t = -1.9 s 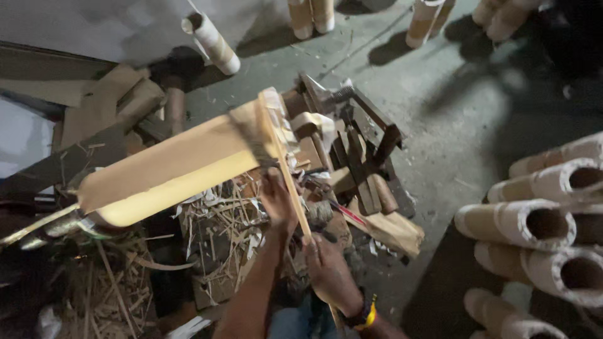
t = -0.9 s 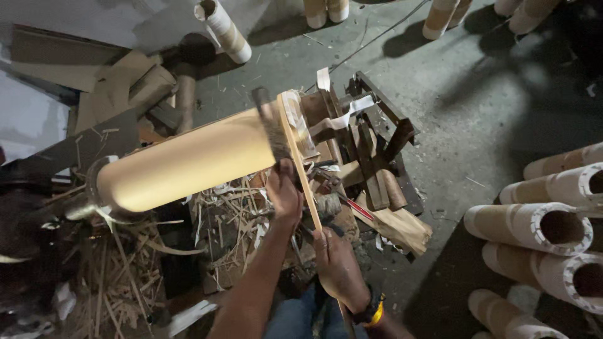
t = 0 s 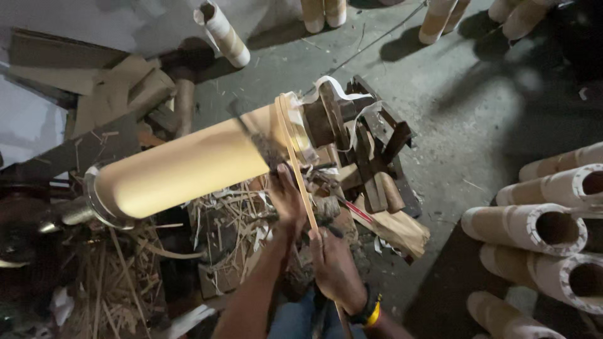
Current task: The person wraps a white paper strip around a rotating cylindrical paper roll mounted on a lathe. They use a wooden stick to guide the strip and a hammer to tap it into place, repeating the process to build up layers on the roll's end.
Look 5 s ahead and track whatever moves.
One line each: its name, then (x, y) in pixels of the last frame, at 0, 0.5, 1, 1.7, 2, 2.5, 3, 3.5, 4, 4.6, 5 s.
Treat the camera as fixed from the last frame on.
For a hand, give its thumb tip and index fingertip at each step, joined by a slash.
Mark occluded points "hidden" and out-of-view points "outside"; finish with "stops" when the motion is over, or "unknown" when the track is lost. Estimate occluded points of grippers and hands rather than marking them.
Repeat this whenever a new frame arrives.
dark flat metal bar: (259, 139) (276, 128) (266, 134) (296, 126) (295, 121) (278, 124) (295, 121) (297, 124) (281, 118) (298, 119) (293, 120)
long narrow tan strip: (307, 205) (306, 199) (311, 199) (310, 197) (310, 197) (314, 197) (317, 197) (313, 203) (316, 197) (316, 193) (305, 198)
left hand: (281, 173)/(297, 171) (288, 160)/(299, 161) (292, 154)/(304, 160) (299, 159)/(309, 161) (300, 150)/(306, 151) (295, 144)/(301, 144) (298, 150)/(306, 154) (300, 152)/(308, 153) (292, 141)/(301, 143) (307, 154)/(301, 149) (297, 150)/(300, 154)
right hand: (315, 233)/(315, 246) (319, 233)/(320, 243) (328, 232)/(330, 247) (335, 229)/(332, 244) (335, 221)/(334, 238) (338, 222)/(337, 241) (340, 223)/(335, 236) (340, 223)/(339, 243) (342, 220)/(340, 238) (334, 214)/(336, 212) (330, 221)/(323, 225)

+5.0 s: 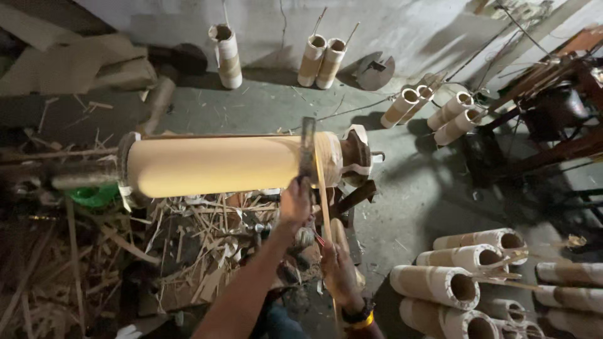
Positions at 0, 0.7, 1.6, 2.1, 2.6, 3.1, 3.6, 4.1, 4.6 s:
dark flat metal bar: (307, 153) (275, 163) (266, 224) (261, 255) (261, 255) (261, 255) hidden hidden hidden
white paper strip: hidden (364, 156) (364, 156) (356, 160) (364, 163) (331, 197) (311, 193) (320, 183) (323, 191)
left hand: (308, 179)/(307, 182) (278, 196)/(279, 189) (256, 261)/(246, 252) (267, 244)/(260, 240) (222, 265)/(218, 265) (254, 239)/(252, 232) (308, 201)/(305, 197) (301, 192)/(297, 202) (297, 205)/(300, 206)
right hand: (329, 245)/(320, 248) (310, 246)/(303, 255) (314, 202)/(315, 196) (375, 160)/(368, 169) (381, 170)/(390, 169) (326, 206)/(333, 199) (287, 224)/(292, 218) (332, 193)/(319, 195) (340, 187)/(332, 188)

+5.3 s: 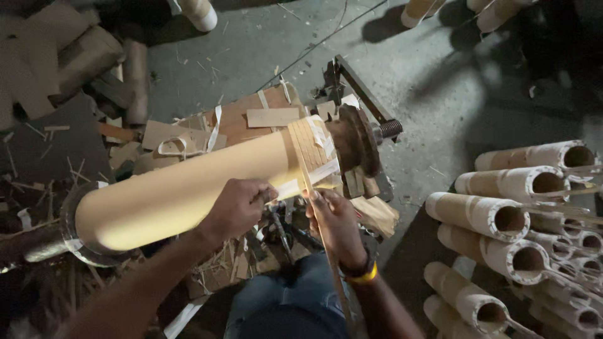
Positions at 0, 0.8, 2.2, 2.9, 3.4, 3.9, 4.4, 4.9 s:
long narrow tan strip: (322, 231) (304, 189) (320, 188) (345, 216) (337, 261) (333, 244) (333, 244) (333, 223)
white paper strip: (303, 181) (309, 171) (320, 173) (307, 196) (315, 188) (322, 182) (324, 177) (322, 161)
left hand: (276, 194)/(268, 200) (294, 173)/(309, 170) (325, 158)/(329, 156) (294, 207)/(298, 201) (358, 217)/(354, 200) (310, 197)/(311, 193) (309, 195)/(303, 196) (311, 178)/(297, 184)
right hand: (313, 194)/(303, 196) (304, 188)/(306, 183) (318, 179)/(324, 178) (333, 207)/(336, 203) (333, 194)/(335, 188) (322, 206)/(317, 212) (315, 208)/(312, 231) (331, 202)/(326, 213)

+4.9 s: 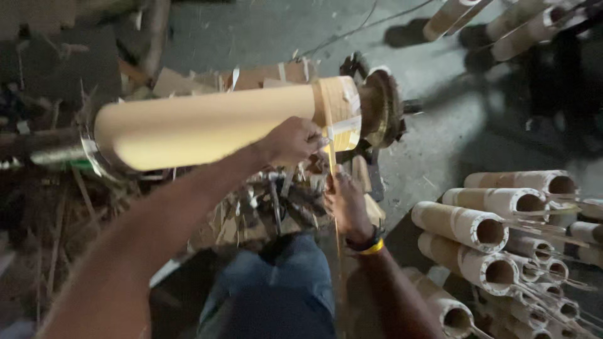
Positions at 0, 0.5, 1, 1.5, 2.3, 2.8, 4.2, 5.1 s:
long narrow tan strip: (335, 193) (332, 179) (328, 179) (330, 161) (330, 164) (330, 150) (332, 208) (332, 208)
white paper strip: (339, 128) (340, 128) (342, 129) (339, 112) (338, 112) (335, 95) (328, 79) (295, 92)
white paper strip: hidden hidden hidden hidden hidden (385, 142) (374, 129) (342, 160)
left hand: (327, 140)/(311, 146) (322, 139)/(307, 146) (319, 139)/(302, 145) (321, 120)/(305, 123) (318, 120)/(302, 124) (322, 100)/(310, 103) (307, 81)/(305, 78) (288, 172)/(281, 174)
right hand: (340, 169)/(333, 179) (330, 170)/(326, 175) (328, 165)/(321, 175) (327, 144)/(322, 157) (325, 147)/(318, 158) (327, 125)/(325, 130) (380, 142)/(378, 134) (335, 192)/(331, 195)

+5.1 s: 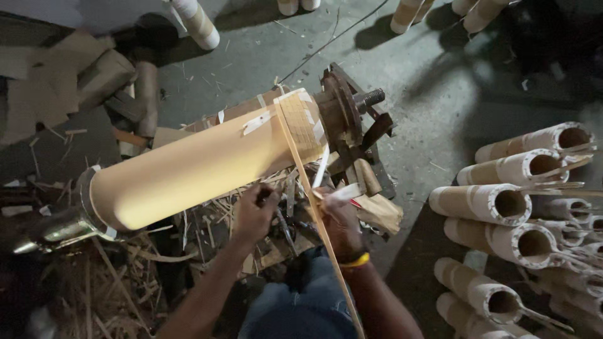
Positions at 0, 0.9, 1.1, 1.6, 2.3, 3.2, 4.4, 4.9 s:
long narrow tan strip: (318, 221) (318, 221) (318, 221) (318, 221) (320, 220) (306, 160) (314, 218) (314, 218)
white paper strip: (322, 171) (307, 157) (311, 155) (309, 159) (309, 155) (285, 109) (255, 123) (255, 123)
left hand: (278, 194)/(273, 198) (277, 169)/(264, 179) (296, 171)/(287, 182) (293, 171)/(296, 178) (287, 170)/(293, 169) (276, 119)/(278, 108) (294, 188)/(284, 174) (300, 176)/(307, 170)
right hand: (325, 202)/(322, 206) (312, 181)/(325, 159) (297, 178)/(310, 171) (300, 187)/(297, 193) (318, 191)/(307, 210) (292, 124)/(298, 132) (335, 185)/(336, 187) (310, 181)/(305, 174)

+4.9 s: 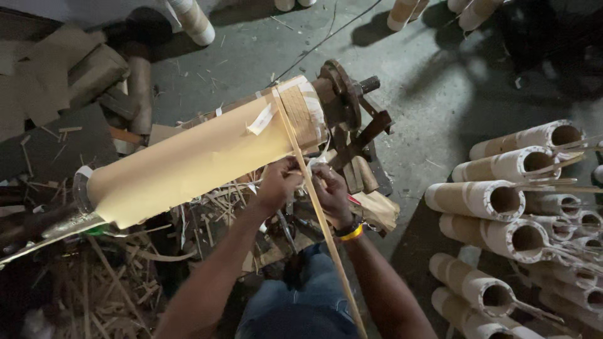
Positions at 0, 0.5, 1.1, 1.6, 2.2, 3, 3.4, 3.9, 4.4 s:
long narrow tan strip: (320, 218) (320, 218) (309, 183) (313, 179) (320, 204) (316, 183) (313, 165) (311, 155) (344, 163)
white paper strip: (320, 158) (310, 154) (298, 151) (313, 141) (310, 143) (310, 141) (303, 123) (296, 108) (284, 127)
left hand: (303, 174)/(309, 168) (292, 173)/(290, 169) (281, 160)/(279, 165) (310, 155)/(303, 163) (300, 159)/(304, 160) (290, 158)/(294, 162) (295, 144)/(289, 149) (291, 132)/(283, 129) (269, 190)/(260, 177)
right hand: (312, 178)/(307, 172) (278, 182)/(262, 181) (309, 172)/(302, 188) (300, 165)/(304, 157) (303, 170)/(303, 179) (311, 174)/(311, 188) (302, 149)/(303, 161) (297, 134)/(298, 154) (339, 179)/(344, 181)

